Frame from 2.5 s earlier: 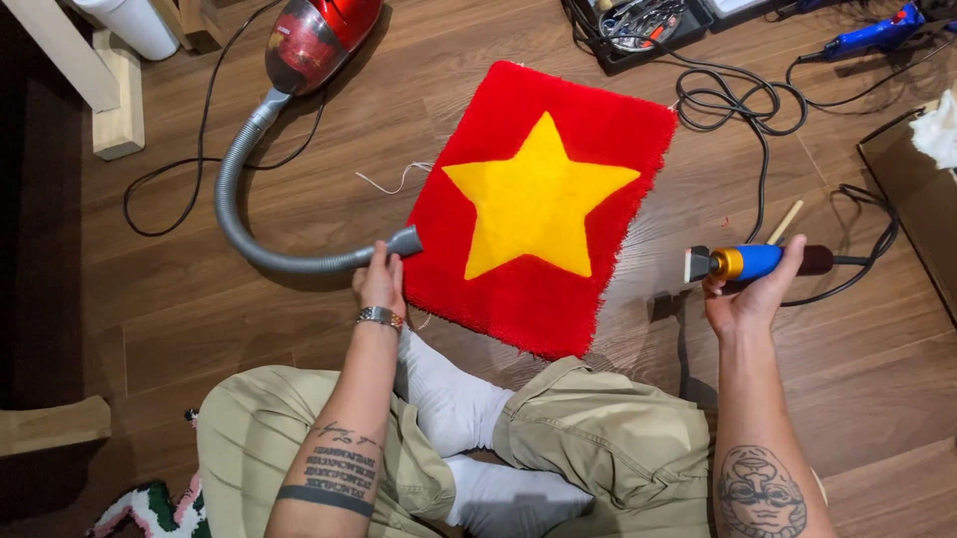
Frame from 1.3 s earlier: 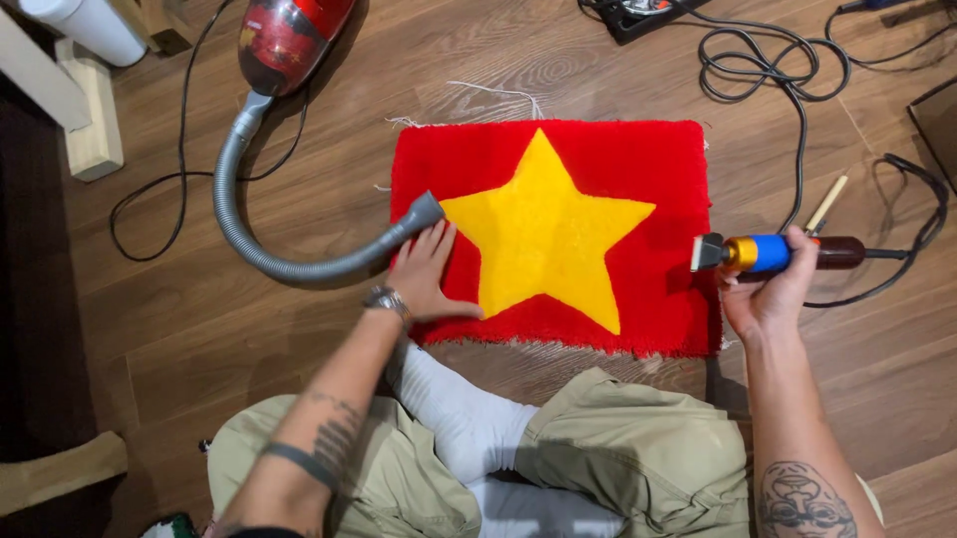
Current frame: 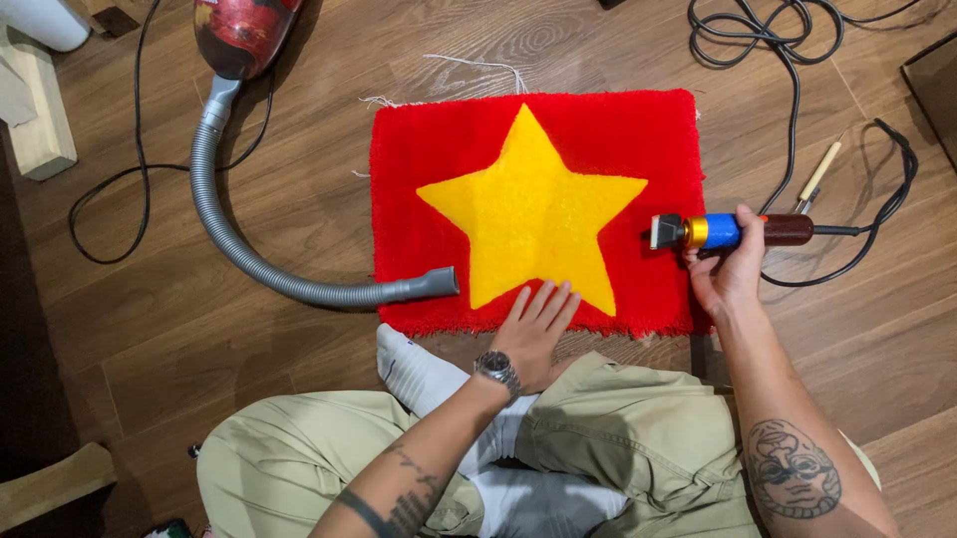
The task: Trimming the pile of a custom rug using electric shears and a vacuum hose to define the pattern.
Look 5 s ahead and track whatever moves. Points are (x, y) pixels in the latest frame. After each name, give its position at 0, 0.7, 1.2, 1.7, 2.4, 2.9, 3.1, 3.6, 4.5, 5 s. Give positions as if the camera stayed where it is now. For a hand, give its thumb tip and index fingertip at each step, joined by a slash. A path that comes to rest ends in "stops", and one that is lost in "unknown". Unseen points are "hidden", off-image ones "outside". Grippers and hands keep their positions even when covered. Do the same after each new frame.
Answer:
blue and maroon electric shears: (730, 230) (727, 231) (745, 236) (736, 241) (782, 271) (786, 290) (795, 289) (765, 269) (763, 261) (737, 266)
gray ribbed vacuum hose: (247, 262) (237, 277) (235, 286) (243, 284) (260, 196) (270, 264) (265, 275) (257, 286) (238, 285) (250, 281)
left hand: (582, 358)/(579, 296) (409, 299)/(395, 273) (414, 311)/(397, 283) (411, 319)/(400, 293) (376, 275)/(364, 237) (442, 317)/(419, 278) (446, 325)/(431, 290) (424, 310)/(417, 279) (420, 325)/(425, 294) (429, 311)/(424, 282)
right hand: (744, 199)/(727, 218) (746, 200)/(727, 219) (789, 213)/(744, 223) (779, 220)/(734, 227) (852, 244)/(755, 256) (834, 252)/(784, 276) (865, 256)/(780, 270) (816, 225)/(763, 253) (816, 224)/(759, 250) (779, 241)/(731, 252)

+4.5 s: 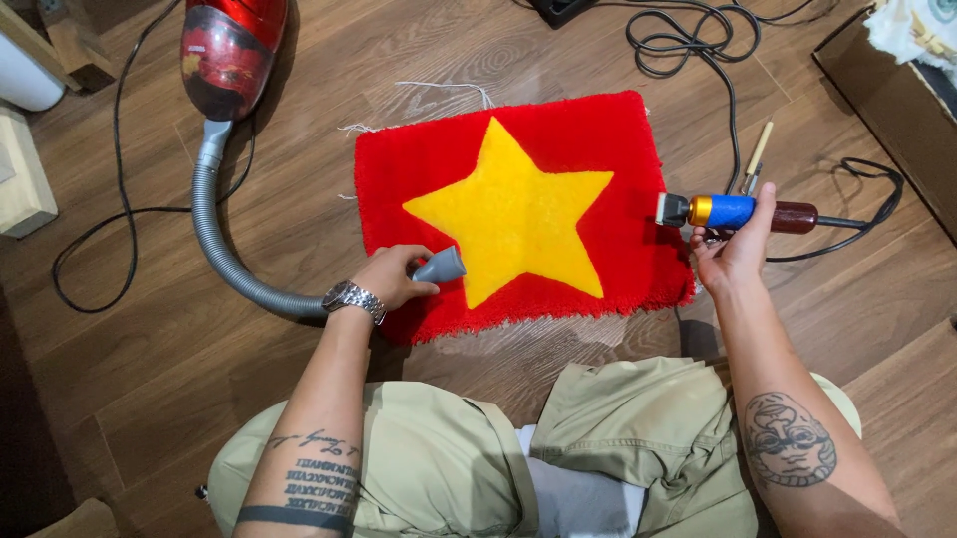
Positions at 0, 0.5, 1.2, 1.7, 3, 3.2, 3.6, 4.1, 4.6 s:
blue and maroon electric shears: (736, 214) (714, 217) (577, 221) (526, 228) (501, 288) (499, 287) (507, 286) (530, 278) (529, 278)
gray ribbed vacuum hose: (239, 278) (245, 275) (139, 259) (143, 253) (167, 253) (167, 255) (174, 253) (179, 258) (187, 256)
left hand: (430, 293)/(431, 266) (438, 278)/(431, 254) (333, 268)/(328, 249) (332, 277)/(340, 255) (342, 299)/(350, 283) (345, 299)/(351, 284) (358, 295)/(365, 282) (358, 303)/(367, 290) (360, 305)/(370, 291)
right hand: (778, 173)/(732, 207) (749, 189)/(708, 207) (588, 192)/(582, 217) (527, 203)/(534, 224) (506, 257)/(513, 282) (503, 260)/(515, 281) (494, 270)/(512, 280) (518, 262)/(533, 274) (515, 265)/(531, 275)

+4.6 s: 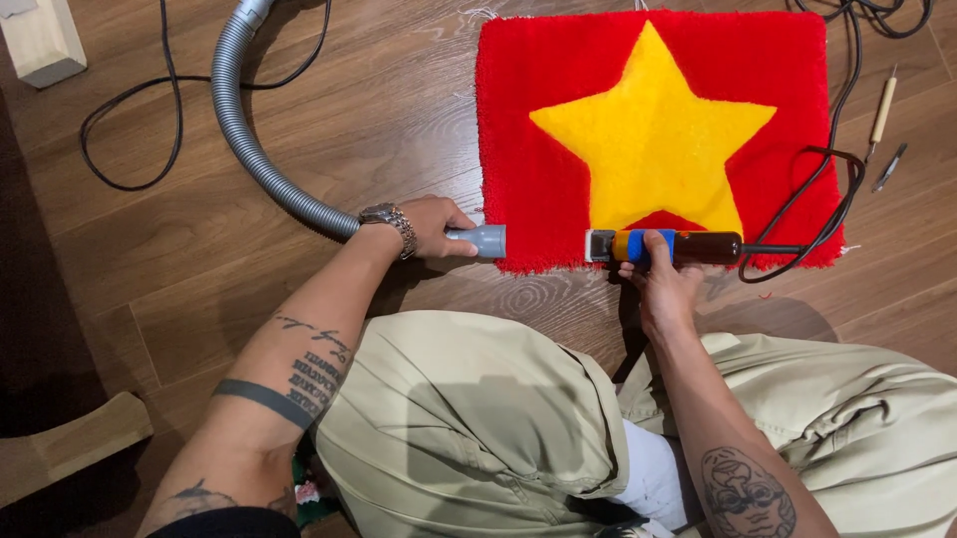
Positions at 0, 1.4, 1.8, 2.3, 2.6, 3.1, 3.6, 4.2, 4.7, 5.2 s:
blue and maroon electric shears: (662, 247) (659, 249) (648, 249) (622, 247) (644, 242) (633, 245) (600, 241) (606, 244) (597, 244) (611, 248)
gray ribbed vacuum hose: (271, 179) (302, 197) (293, 194) (296, 196) (299, 197) (279, 200) (285, 196) (259, 201) (262, 195) (287, 195)
left hand: (468, 257)/(470, 240) (509, 262)/(492, 256) (489, 271)/(475, 262) (492, 271)/(483, 259) (495, 268)/(487, 258) (472, 267)/(471, 250) (479, 267)/(479, 246) (447, 268)/(447, 247) (446, 264)/(443, 236) (483, 230)/(489, 210)
right hand: (653, 231)/(661, 243) (647, 236)/(654, 248) (632, 234)/(641, 247) (603, 231)/(616, 243) (630, 227)/(640, 240) (618, 229)/(627, 244) (582, 230)/(592, 243) (591, 231)/(602, 245) (580, 229)/(592, 243) (597, 236)/(609, 250)

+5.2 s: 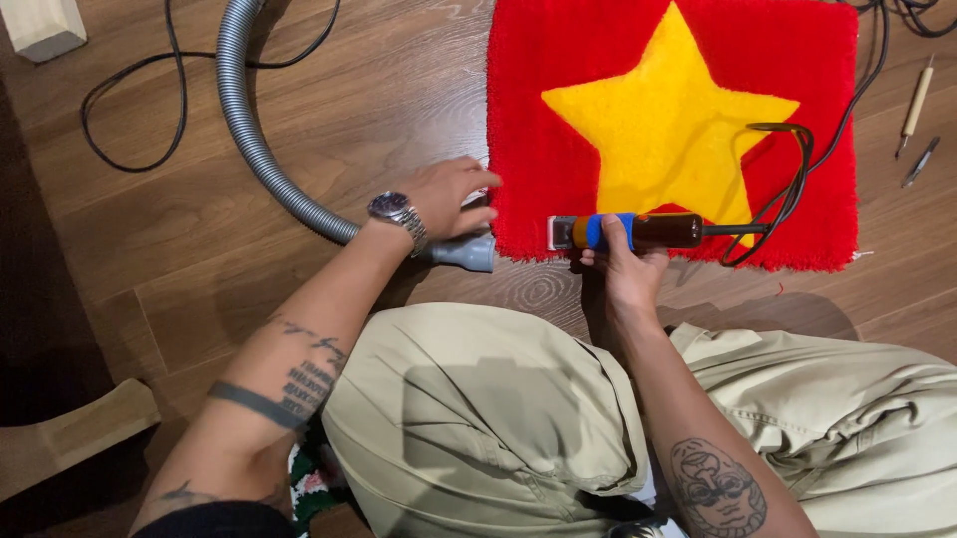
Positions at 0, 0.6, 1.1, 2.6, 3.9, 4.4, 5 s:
blue and maroon electric shears: (625, 232) (671, 234) (641, 235) (687, 245) (626, 249) (611, 249) (662, 236)
left hand: (490, 211)/(496, 189) (545, 225)/(553, 185) (548, 210)/(553, 190) (540, 203)/(548, 193) stops
right hand: (610, 219)/(622, 233) (659, 221)/(669, 235) (624, 224)/(634, 236) (673, 224)/(684, 238) (607, 237)/(617, 249) (589, 239)/(602, 247) (649, 214)/(658, 228)

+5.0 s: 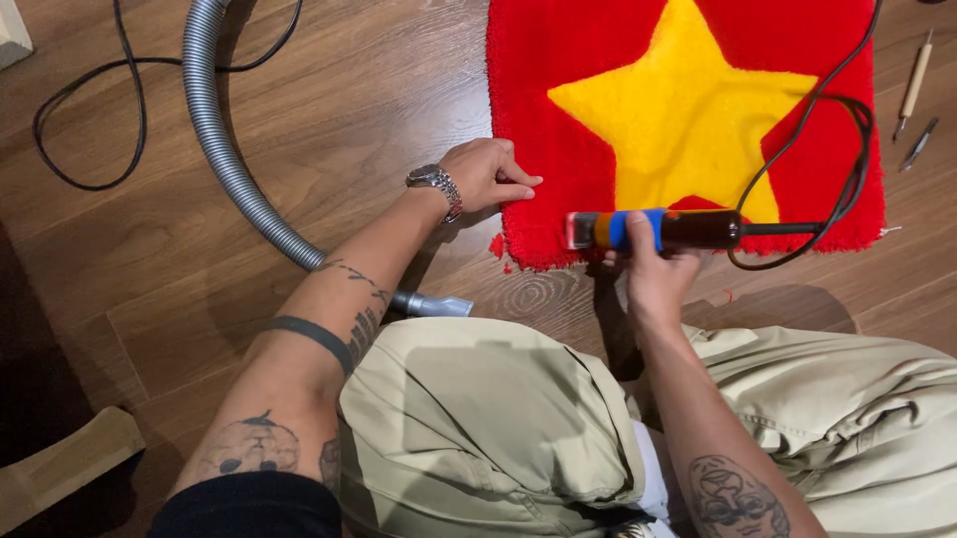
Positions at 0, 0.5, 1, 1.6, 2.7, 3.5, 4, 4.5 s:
blue and maroon electric shears: (653, 230) (667, 233) (625, 226) (600, 223) (689, 215) (628, 208) (591, 207) (643, 207)
left hand: (526, 196)/(534, 183) (528, 194)/(536, 181) (527, 192)/(536, 181) (525, 188)/(535, 179) (511, 163)/(513, 114) (516, 163)/(516, 116) stops
right hand: (640, 208)/(649, 222) (655, 215)/(663, 231) (607, 209)/(617, 224) (574, 209)/(590, 224) (680, 192)/(686, 211) (613, 192)/(620, 206) (568, 192)/(578, 208) (630, 181)/(637, 199)

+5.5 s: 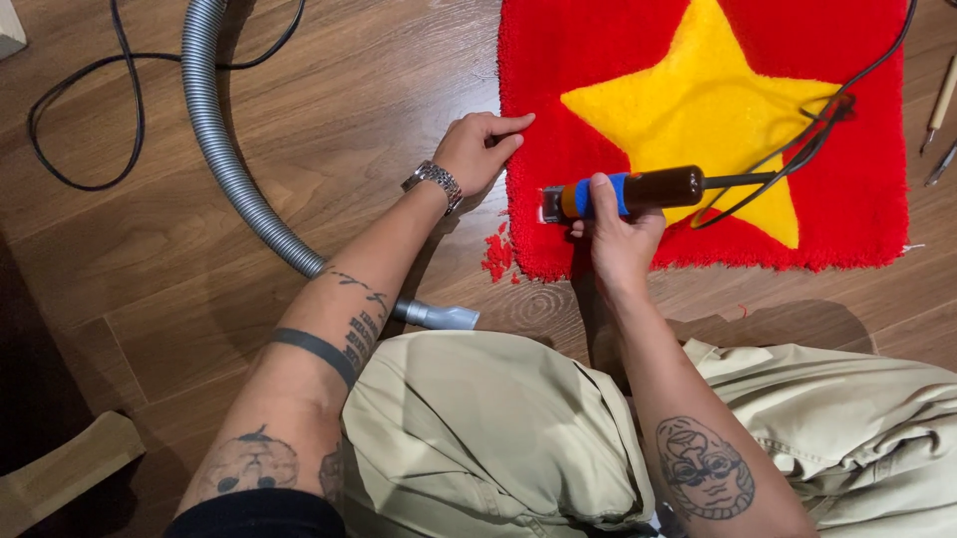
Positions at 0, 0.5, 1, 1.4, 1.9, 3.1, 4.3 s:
blue and maroon electric shears: (621, 194) (577, 191) (682, 193) (644, 180) (611, 169) (695, 175) (597, 150)
left hand: (516, 142)/(530, 118) (517, 140)/(531, 120) (513, 140)/(530, 118) (513, 137)/(532, 117) (503, 130)/(536, 122) (484, 134)/(516, 99) (478, 124)/(508, 98)
right hand: (602, 172)/(610, 192) (553, 178)/(568, 192) (670, 167)/(674, 189) (629, 156)/(636, 177) (588, 150)/(598, 172) (692, 155)/(688, 165) (577, 136)/(581, 145)

